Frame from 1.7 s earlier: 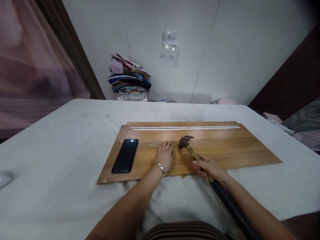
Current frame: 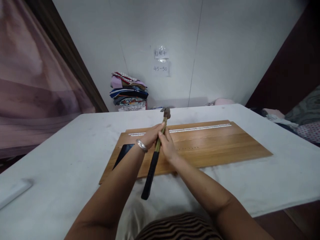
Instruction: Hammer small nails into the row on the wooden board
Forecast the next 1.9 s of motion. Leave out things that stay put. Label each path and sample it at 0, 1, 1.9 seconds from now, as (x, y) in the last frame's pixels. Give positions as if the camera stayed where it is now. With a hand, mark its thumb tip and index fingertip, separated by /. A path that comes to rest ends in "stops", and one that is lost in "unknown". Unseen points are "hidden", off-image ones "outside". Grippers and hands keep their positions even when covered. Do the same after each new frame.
claw hammer with yellow and black handle: (158, 148) (149, 173) (150, 176)
left hand: (150, 123)/(150, 132) (156, 148)/(153, 156) (154, 149)/(153, 157)
right hand: (143, 133)/(141, 127) (156, 181)/(153, 185) (156, 181)/(152, 185)

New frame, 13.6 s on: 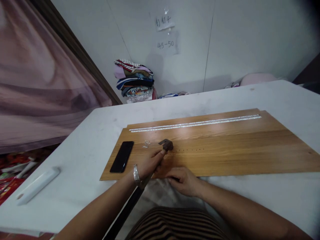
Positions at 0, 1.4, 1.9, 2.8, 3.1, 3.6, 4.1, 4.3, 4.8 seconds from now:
claw hammer with yellow and black handle: (142, 185) (142, 185) (142, 185) (142, 185) (143, 182) (168, 140) (206, 152) (209, 154) (208, 169)
left hand: (150, 152)/(151, 158) (149, 152)/(151, 157) (150, 152)/(151, 158) (150, 152)/(150, 160) (149, 148)/(149, 154) (144, 107)/(147, 113) (161, 131)/(164, 138) (146, 150)/(147, 151) (148, 157)/(149, 159)
right hand: (153, 182)/(146, 183) (153, 182)/(145, 183) (153, 182)/(146, 184) (154, 182)/(145, 183) (153, 181)/(146, 183) (163, 158)/(157, 150) (179, 148)/(171, 135) (183, 152)/(173, 137) (179, 169)/(171, 152)

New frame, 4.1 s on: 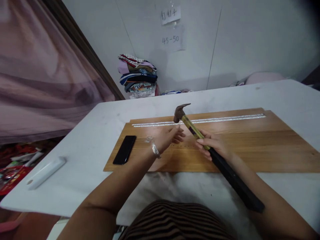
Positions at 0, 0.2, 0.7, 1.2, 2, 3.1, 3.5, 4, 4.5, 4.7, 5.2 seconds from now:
claw hammer with yellow and black handle: (208, 148) (211, 150) (208, 165) (204, 167) (203, 167) (206, 167) (207, 166) (207, 168) stops
left hand: (163, 126)/(166, 133) (148, 145)/(149, 146) (149, 152)/(150, 154) stops
right hand: (181, 143)/(173, 131) (185, 147)/(176, 133) (180, 164)/(172, 148) (177, 167)/(169, 152) (177, 167)/(170, 152) (179, 167)/(171, 152) (180, 166)/(173, 151) (181, 168)/(174, 152) stops

